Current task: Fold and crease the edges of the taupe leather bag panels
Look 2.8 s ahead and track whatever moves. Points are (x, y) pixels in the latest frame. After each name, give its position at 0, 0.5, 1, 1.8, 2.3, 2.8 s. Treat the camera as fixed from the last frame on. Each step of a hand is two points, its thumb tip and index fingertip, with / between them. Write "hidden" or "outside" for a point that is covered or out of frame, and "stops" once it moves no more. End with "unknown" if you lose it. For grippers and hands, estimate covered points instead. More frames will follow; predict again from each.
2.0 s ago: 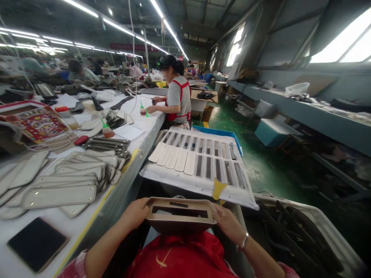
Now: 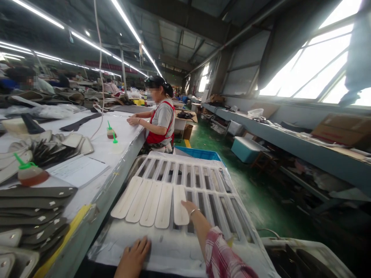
cream base panel with taupe divider: (180, 205) (186, 204) outside outside outside outside
left hand: (133, 261)/(150, 243) (147, 249)/(147, 224) outside unknown
right hand: (182, 199)/(180, 202) (194, 197)/(189, 199) outside outside outside outside

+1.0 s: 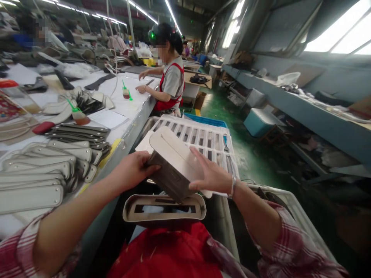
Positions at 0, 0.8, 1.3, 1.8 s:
taupe leather bag body: (165, 211) (165, 211) (159, 216) (160, 217)
cream base panel with taupe divider: (173, 162) (160, 198) (155, 211) (164, 209)
left hand: (159, 168)/(156, 167) (115, 195)/(117, 188) (131, 203)/(131, 190) (165, 240)/(171, 218)
right hand: (189, 182)/(190, 147) (179, 211)/(169, 186) (172, 229)/(160, 200) (197, 194)/(192, 184)

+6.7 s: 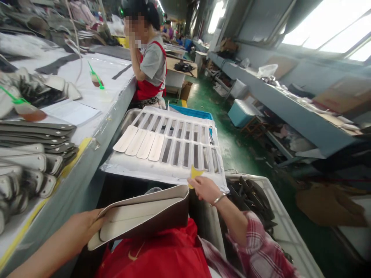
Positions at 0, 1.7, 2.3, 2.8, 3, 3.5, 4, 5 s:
taupe leather bag body: hidden (144, 224) (150, 221) (151, 220) (152, 220) (151, 219) (152, 220) (150, 222)
right hand: (187, 183)/(191, 193) (180, 203)/(187, 210) unknown

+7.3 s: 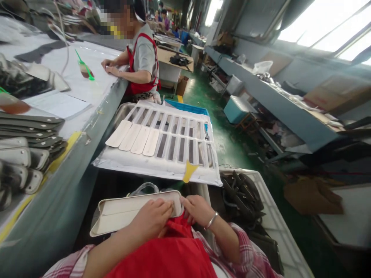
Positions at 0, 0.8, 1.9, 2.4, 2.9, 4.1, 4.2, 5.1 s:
taupe leather bag body: (138, 215) (136, 215) (138, 209) (143, 214) (149, 216) (139, 215) (137, 215) (134, 212)
cream base panel with taupe divider: (138, 212) (136, 212) (138, 206) (145, 212) (150, 214) (139, 213) (137, 213) (134, 210)
left hand: (170, 223)/(176, 208) (169, 226)/(174, 207) (101, 211)/(96, 217) (161, 196)/(166, 193) (159, 202)/(167, 199) (138, 202)/(153, 193) (129, 203)/(146, 195) (98, 208)/(116, 197)
right hand: (180, 197)/(185, 212) (181, 198)/(182, 204) (172, 200)/(180, 204) (174, 193)/(173, 193) (174, 200)/(175, 199) (152, 196)/(148, 197) (148, 196)/(144, 196) (111, 201)/(111, 204)

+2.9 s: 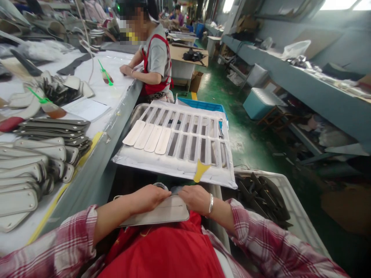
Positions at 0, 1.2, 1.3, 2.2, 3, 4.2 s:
taupe leather bag body: (155, 212) (147, 210) (145, 210) (142, 207) (147, 211) (146, 206)
cream base panel with taupe divider: (157, 211) (147, 208) (145, 208) (142, 206) (147, 208) (146, 204)
left hand: (165, 201)/(174, 198) (146, 198)/(160, 191) (139, 199)/(153, 192) (113, 200)/(127, 192) (158, 225)/(160, 216) (162, 210)/(163, 210)
right hand: (181, 199)/(182, 199) (160, 194)/(156, 194) (155, 194)/(152, 193) (123, 195)/(124, 197) (179, 222)/(178, 208) unknown

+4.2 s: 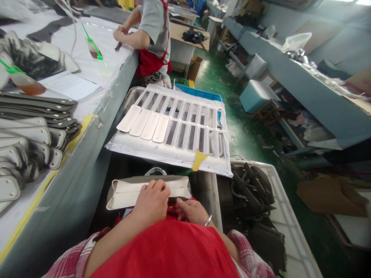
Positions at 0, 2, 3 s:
cream base panel with taupe divider: (149, 191) (148, 183) (147, 189)
left hand: (167, 197)/(167, 197) (120, 190)/(123, 188) (107, 202)/(116, 180)

